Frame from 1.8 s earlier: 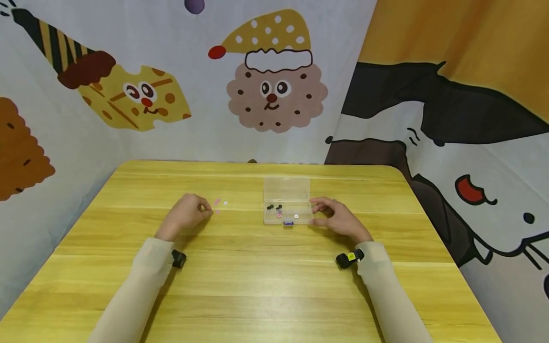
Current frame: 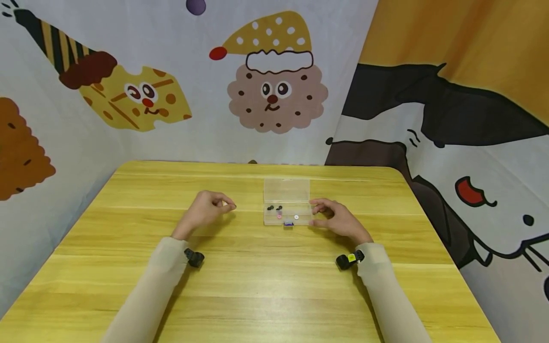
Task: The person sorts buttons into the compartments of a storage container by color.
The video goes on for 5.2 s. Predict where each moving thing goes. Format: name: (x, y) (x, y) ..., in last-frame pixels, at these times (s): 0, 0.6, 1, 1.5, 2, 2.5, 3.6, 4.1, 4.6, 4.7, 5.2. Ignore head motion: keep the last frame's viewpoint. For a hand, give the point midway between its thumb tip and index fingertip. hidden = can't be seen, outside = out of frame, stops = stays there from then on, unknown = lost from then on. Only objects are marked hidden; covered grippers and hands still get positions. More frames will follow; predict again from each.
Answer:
small purple button: (235, 207) (250, 207) (257, 206) (264, 203) (272, 203) (269, 212) stops
left hand: (235, 208) (249, 207) (256, 206) (264, 204) (272, 203) (270, 201) (242, 200) (228, 200) (221, 206) (221, 208) (219, 212)

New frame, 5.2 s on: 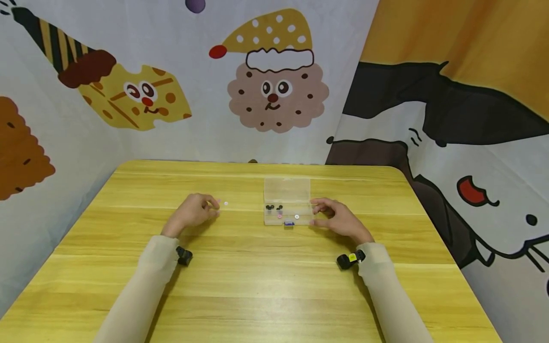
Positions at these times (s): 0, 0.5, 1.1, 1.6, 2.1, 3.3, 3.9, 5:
small pink button: (217, 212) (218, 211) (217, 210) (218, 211) (222, 212) (240, 210) (256, 208) (270, 207)
left hand: (220, 212) (219, 213) (219, 214) (219, 214) (223, 214) (242, 210) (257, 208) (271, 208)

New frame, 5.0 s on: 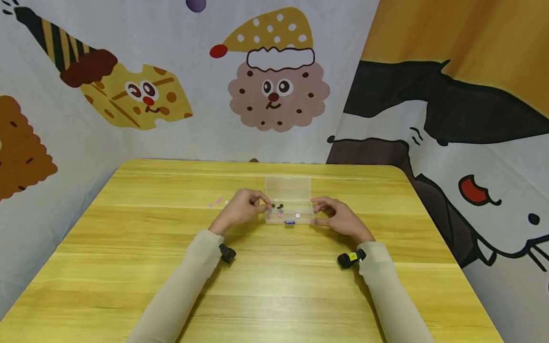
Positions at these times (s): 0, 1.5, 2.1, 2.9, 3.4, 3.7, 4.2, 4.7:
left hand: (272, 207) (231, 195) (217, 195) (213, 204) stops

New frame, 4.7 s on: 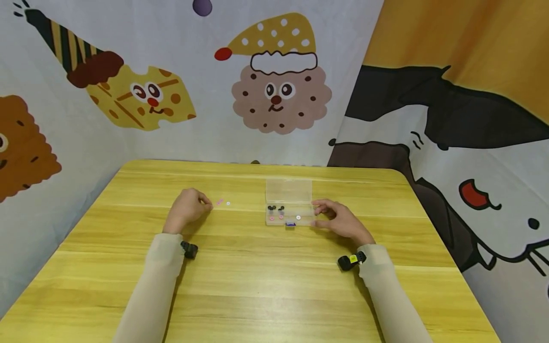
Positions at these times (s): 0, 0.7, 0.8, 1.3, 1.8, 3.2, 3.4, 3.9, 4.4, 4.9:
small pink button: (212, 206) (212, 205) (211, 205) (211, 206) (214, 206) (237, 204) (241, 204) (251, 205) (262, 207) (273, 207)
left hand: (212, 208) (212, 207) (211, 207) (210, 208) (214, 208) (238, 205) (241, 205) (251, 206) (263, 207) (273, 209)

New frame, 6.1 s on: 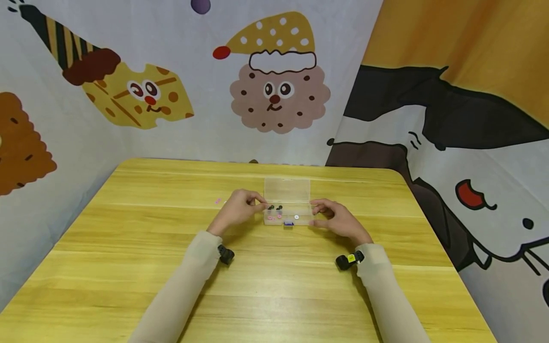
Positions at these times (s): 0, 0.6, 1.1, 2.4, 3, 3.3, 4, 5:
left hand: (269, 206) (256, 201) (242, 198) (218, 198) (218, 202) (218, 203) (218, 203) (212, 206)

